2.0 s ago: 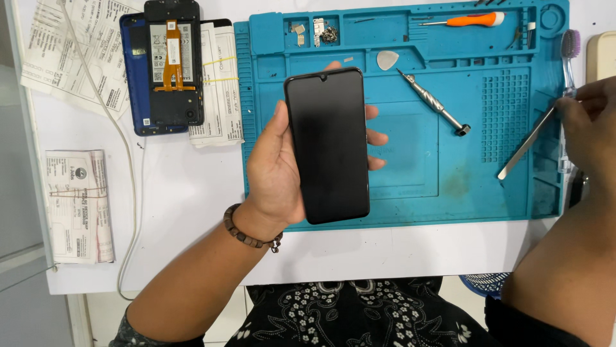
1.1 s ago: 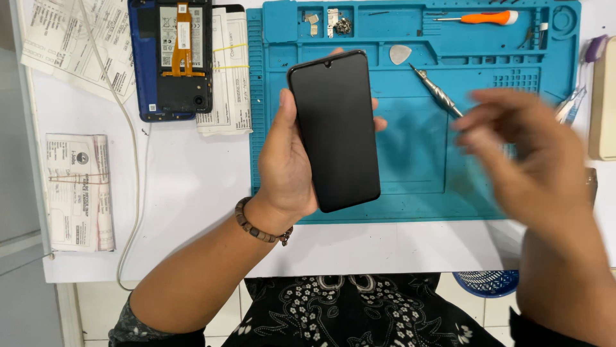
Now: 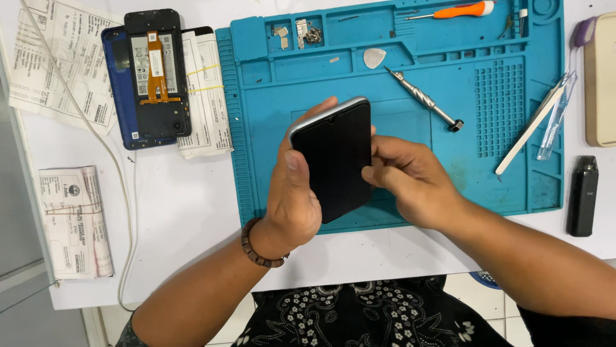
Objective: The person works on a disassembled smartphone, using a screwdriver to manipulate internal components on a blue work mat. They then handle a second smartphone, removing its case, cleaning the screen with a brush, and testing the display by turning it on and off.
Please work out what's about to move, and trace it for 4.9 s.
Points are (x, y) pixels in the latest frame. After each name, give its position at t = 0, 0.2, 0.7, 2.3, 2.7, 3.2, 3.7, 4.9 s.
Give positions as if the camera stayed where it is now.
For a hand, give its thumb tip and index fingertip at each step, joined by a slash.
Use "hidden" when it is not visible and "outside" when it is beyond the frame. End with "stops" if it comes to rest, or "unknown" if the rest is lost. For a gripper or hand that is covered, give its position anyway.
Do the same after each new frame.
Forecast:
black-screen smartphone: (334, 159) (335, 159) (336, 158) (348, 134) (355, 140) (351, 150) (360, 158) (334, 162)
left hand: (297, 160)/(335, 109) (299, 164)/(336, 111) (301, 162)/(339, 111) (307, 305)/(328, 308) (238, 131)/(261, 153) (314, 140)/(340, 108) (325, 159)/(328, 110) (272, 128)/(337, 94)
right hand: (370, 176)/(381, 185) (372, 172)/(380, 185) (372, 171)/(380, 186) (378, 148)/(362, 131) (396, 159)/(368, 136) (399, 160)/(354, 137) (407, 143)/(357, 146) (398, 155)/(341, 144)

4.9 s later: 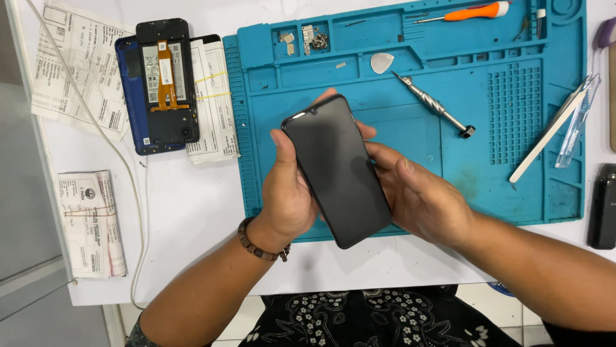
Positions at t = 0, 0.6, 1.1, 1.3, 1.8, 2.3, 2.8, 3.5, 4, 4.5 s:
black-screen smartphone: (337, 171) (332, 164) (342, 162) (344, 159) (357, 139) (363, 137) (360, 138) (361, 138) (362, 145) (353, 187)
left hand: (272, 138)/(341, 102) (239, 144)/(323, 93) (252, 140)/(337, 108) (252, 141)/(335, 103) (280, 151)/(311, 104) (294, 161)/(311, 105) (313, 162)/(315, 103) (326, 166)/(320, 100) (361, 187)/(321, 85) (328, 188)/(359, 104)
right hand: (402, 165)/(345, 151) (369, 210)/(361, 140) (348, 214)/(382, 146) (351, 210)/(385, 140) (357, 200)/(397, 123) (362, 198)/(399, 119) (360, 202)/(394, 123) (362, 206)/(386, 125) (372, 217)/(377, 134) (546, 41)/outside

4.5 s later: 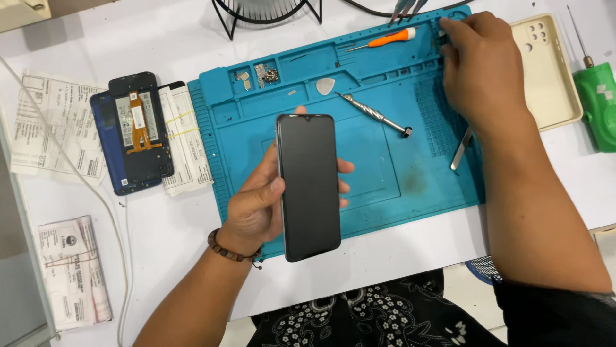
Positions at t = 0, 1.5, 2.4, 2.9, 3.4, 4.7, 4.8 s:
black-screen smartphone: (309, 186) (321, 183) (323, 185) (324, 184) (324, 186) (277, 145) (278, 145)
small SIM ejector pin with white grip: hidden (340, 164) (324, 170) (454, 29) hidden hidden hidden
left hand: (283, 186)/(305, 118) (345, 203)/(308, 130) (347, 203)/(309, 132) (343, 200)/(304, 127) (342, 202)/(304, 126) (235, 152)/(236, 107) (234, 148)/(239, 106)
right hand: (449, 53)/(448, 22) (341, 172)/(352, 164) (336, 184)/(332, 174) (446, 36)/(455, 36) (449, 31)/(454, 34) (326, 179)/(306, 136) (327, 178)/(306, 136)

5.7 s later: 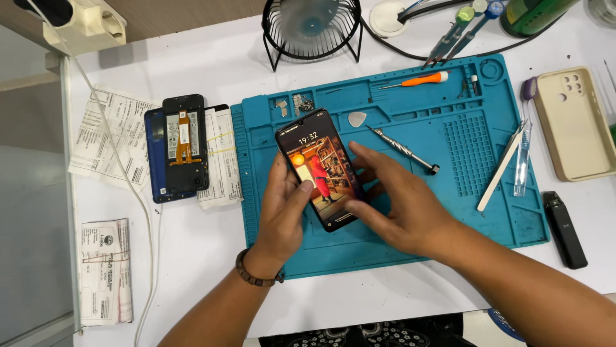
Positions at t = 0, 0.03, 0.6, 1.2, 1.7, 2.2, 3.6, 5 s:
black-screen smartphone: (321, 171) (322, 170) (338, 165) (314, 169) (304, 177) (302, 177) (311, 175) (315, 175)
left hand: (309, 185)/(304, 142) (311, 188)/(306, 143) (316, 204)/(316, 149) (275, 186)/(269, 134) (264, 191)/(261, 136) (259, 195)/(257, 138) (268, 194)/(268, 140) (266, 180)/(274, 140)
right hand: (350, 213)/(353, 151) (347, 220)/(351, 152) (337, 221)/(362, 150) (333, 242)/(345, 157) (330, 249)/(337, 165) (328, 249)/(334, 172) (338, 228)/(340, 166) (344, 221)/(337, 161)

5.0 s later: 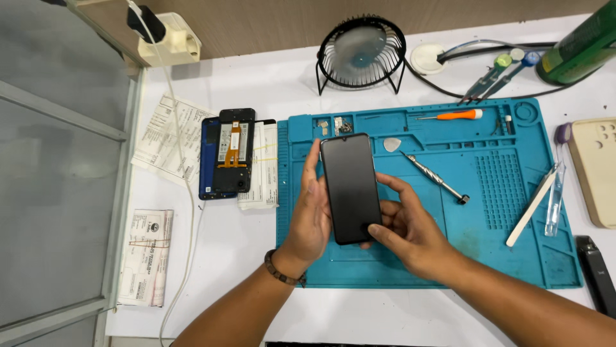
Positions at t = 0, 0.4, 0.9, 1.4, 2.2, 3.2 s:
black-screen smartphone: (351, 188) (351, 190) (354, 188) (362, 193) (370, 202) (366, 202)
left hand: (309, 186)/(316, 153) (301, 182)/(318, 148) (312, 183)/(319, 147) (327, 194)/(326, 155) (340, 198)/(342, 158) (337, 198)/(339, 157)
right hand: (375, 233)/(373, 177) (373, 233)/(377, 182) (375, 230)/(378, 179) (379, 227)/(380, 175) (387, 211)/(390, 176) (381, 225)/(380, 201)

